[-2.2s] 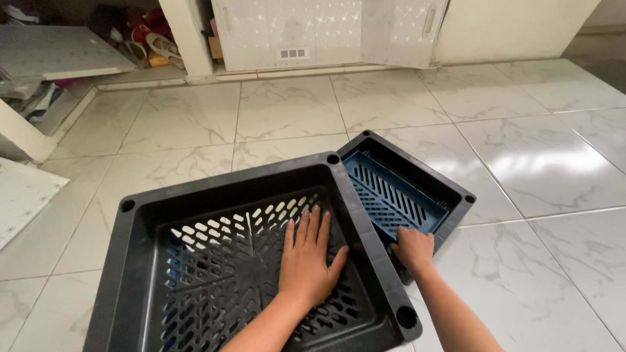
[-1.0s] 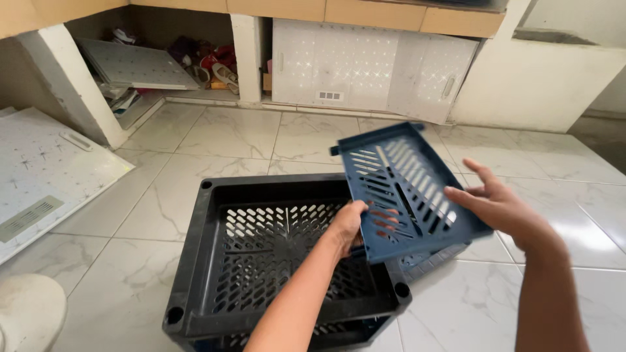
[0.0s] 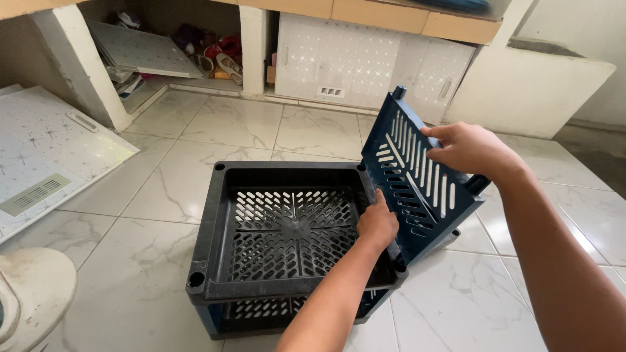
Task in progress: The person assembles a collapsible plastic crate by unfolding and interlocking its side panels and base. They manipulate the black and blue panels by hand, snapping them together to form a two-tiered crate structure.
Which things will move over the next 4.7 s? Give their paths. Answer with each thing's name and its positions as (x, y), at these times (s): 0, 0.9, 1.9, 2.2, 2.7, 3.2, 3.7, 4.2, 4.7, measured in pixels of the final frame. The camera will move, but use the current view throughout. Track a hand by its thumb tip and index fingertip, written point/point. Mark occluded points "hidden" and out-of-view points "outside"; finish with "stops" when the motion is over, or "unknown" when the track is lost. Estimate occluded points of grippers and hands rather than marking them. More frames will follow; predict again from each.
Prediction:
blue slotted side panel: (416, 178) (405, 188) (405, 188) (410, 192) (423, 189) (401, 187) stops
blue slotted side panel: hidden hidden hidden hidden hidden (414, 221) (422, 218) (477, 98) outside
left hand: (394, 215)/(375, 189) (403, 238)/(385, 201) (403, 242)/(386, 205) (404, 170)/(395, 141) (428, 152)/(457, 155) (472, 161)/(464, 156) (447, 178)/(440, 179) (494, 141)/(463, 95) outside
right hand: (433, 156)/(424, 130) (418, 166)/(410, 141) (398, 136)/(400, 117) (410, 145)/(409, 124) (421, 196)/(414, 197) (399, 250)/(401, 248) (405, 232)/(407, 236) (461, 160)/(456, 162) (475, 21)/(461, 3)

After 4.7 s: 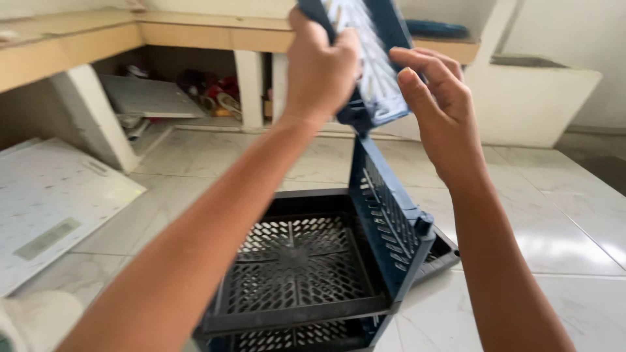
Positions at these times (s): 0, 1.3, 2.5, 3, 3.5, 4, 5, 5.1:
blue slotted side panel: (362, 54) (197, 212) (206, 223) (207, 223) (210, 226) (201, 238) stops
left hand: (346, 23)/(319, 8) (172, 205)/(166, 207) (195, 213)/(176, 181) (198, 212)/(203, 207) (202, 215)/(205, 210) (253, 153)/(220, 74) (454, 185)/(443, 173) (460, 185)/(447, 167)
right hand: (409, 80)/(399, 62) (191, 271)/(193, 276) (195, 220)/(209, 216) (158, 192)/(146, 182) (169, 180)/(166, 158) (230, 119)/(235, 75) (411, 242)/(407, 237) (409, 256)/(408, 253)

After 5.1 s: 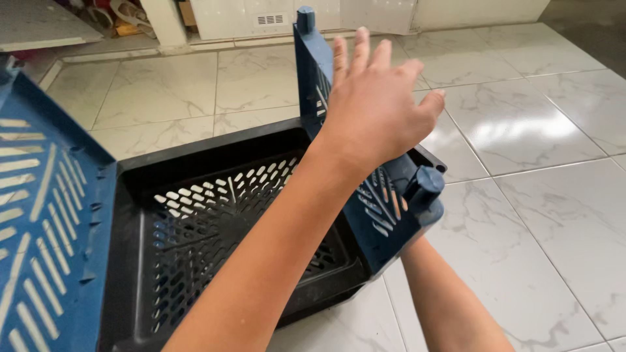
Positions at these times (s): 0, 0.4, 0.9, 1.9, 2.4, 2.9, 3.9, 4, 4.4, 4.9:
black perforated plastic tray: (423, 161) (387, 173) (373, 102) (202, 64) (208, 89) (217, 82) (196, 82) (194, 81) (190, 81) (196, 84)
left hand: (437, 96)/(414, 66) (420, 134)/(412, 119) (436, 88)/(426, 28) unknown
right hand: (368, 194)/(367, 188) (373, 212)/(379, 213) (415, 154)/(415, 161) (379, 18)/(370, 28) (334, 71)/(352, 87) (333, 64)/(354, 76) (336, 44)/(336, 66) (328, 35)/(330, 57) (322, 40)/(328, 59) (324, 42)/(326, 66)

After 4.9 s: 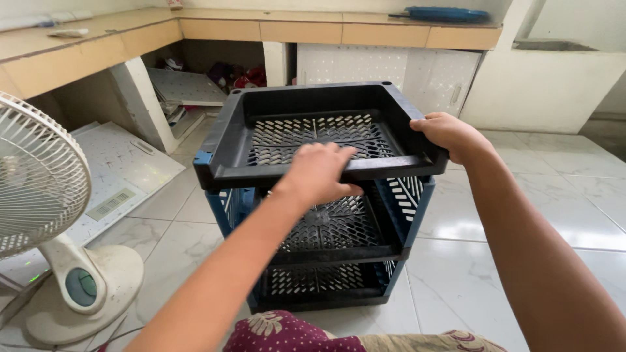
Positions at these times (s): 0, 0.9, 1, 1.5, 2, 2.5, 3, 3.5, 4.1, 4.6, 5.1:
black and blue plastic rack base: (321, 233) (321, 233) (321, 233) (321, 233) (321, 233) (321, 233) (321, 233) (321, 228) (307, 220) (326, 255) (330, 257)
blue slotted side panel: (403, 194) (403, 194) (403, 194) (403, 194) (403, 194) (403, 194) (403, 194) (413, 207) (387, 216) (335, 213) (338, 216)
blue slotted side panel: (230, 207) (230, 207) (230, 207) (230, 207) (230, 207) (230, 207) (230, 207) (245, 208) (230, 175) hidden hidden
black perforated plastic tray: (318, 139) (322, 140) (322, 140) (319, 139) (316, 140) (322, 148) (316, 147) (319, 142) (312, 132) (327, 121) (327, 127)
left hand: (359, 194)/(352, 150) (369, 175)/(364, 167) (368, 178)/(363, 169) (370, 182)/(362, 170) (361, 183)/(362, 175) (291, 132)/(268, 119) (227, 156)/(219, 154) (229, 146)/(212, 121) (316, 153)/(246, 145) (279, 132)/(253, 100) (373, 168)/(333, 158)
right hand: (412, 122)/(410, 132) (421, 178)/(436, 135) (419, 181)/(444, 132) (457, 65)/(488, 26) (397, 58)/(425, 23) (358, 111)/(371, 88) (217, 129)/(218, 127) (393, 131)/(388, 99) (399, 115)/(394, 141) (310, 163)/(308, 148) (396, 114)/(407, 84)

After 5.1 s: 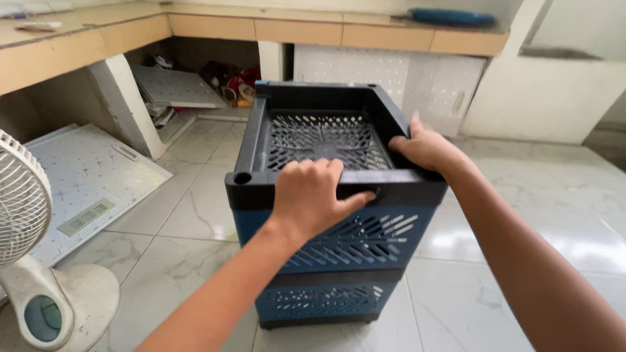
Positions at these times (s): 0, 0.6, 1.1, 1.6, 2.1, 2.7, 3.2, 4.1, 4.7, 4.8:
black and blue plastic rack base: (323, 282) (304, 228) (307, 229) (301, 225) (305, 228) (300, 224) (295, 229) (308, 224) stops
blue slotted side panel: (333, 240) (242, 214) (233, 197) (221, 204) (228, 211) (213, 185) (223, 204) (235, 186) stops
blue slotted side panel: hidden (396, 150) (381, 171) (391, 193) (394, 194) (381, 217) (384, 205) (400, 191) stops
black perforated plastic tray: (323, 145) (302, 133) (303, 133) (309, 134) (311, 134) (306, 131) (307, 132) (322, 129) stops
left hand: (376, 199)/(329, 185) (237, 125)/(224, 112) (307, 184)/(292, 156) (240, 171)/(225, 142) (257, 185)/(229, 143) (228, 173)/(199, 121) (256, 175)/(207, 130) (237, 191)/(222, 183) stops
right hand: (400, 131)/(413, 97) (299, 172)/(331, 171) (357, 129)/(355, 135) (352, 56)/(356, 50) (390, 135)/(405, 111) (374, 90)/(367, 61) (354, 191)/(366, 166) (343, 182)/(318, 180) (326, 160)/(300, 146) (330, 169)/(301, 157)

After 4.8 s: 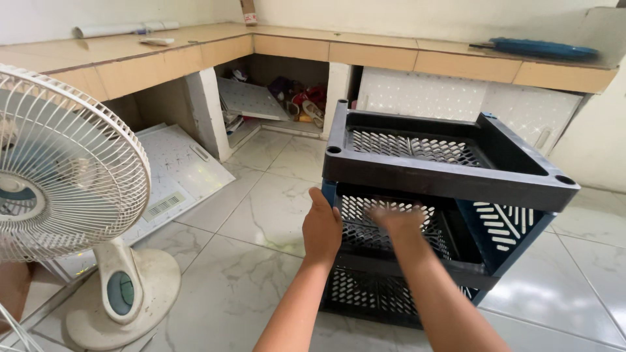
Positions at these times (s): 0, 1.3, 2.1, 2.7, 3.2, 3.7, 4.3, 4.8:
black and blue plastic rack base: (391, 249) (391, 249) (400, 242) (387, 243) (387, 250) (387, 238) (393, 224) (424, 257)
blue slotted side panel: (331, 198) (334, 197) (335, 196) (321, 191) (323, 197) (341, 166) (352, 155) (373, 157)
blue slotted side panel: (502, 227) (502, 227) (509, 227) (479, 240) (483, 245) (478, 236) (470, 217) (447, 226)
black perforated plastic tray: (421, 154) (421, 154) (423, 149) (406, 151) (412, 157) (417, 150) (419, 137) (438, 141)
left hand: (333, 205)/(318, 193) (337, 207)/(321, 195) (331, 201)/(315, 190) (431, 304)/(426, 253) (412, 291)/(426, 254) (376, 286)/(391, 248) (460, 269)/(447, 257) (383, 257)/(386, 246)
right hand: (420, 193)/(389, 177) (452, 128)/(457, 104) (533, 235)/(551, 226) (458, 284)/(476, 281) (440, 293)/(440, 260) (399, 293)/(404, 272) (450, 157)/(442, 144) (433, 165)/(432, 168)

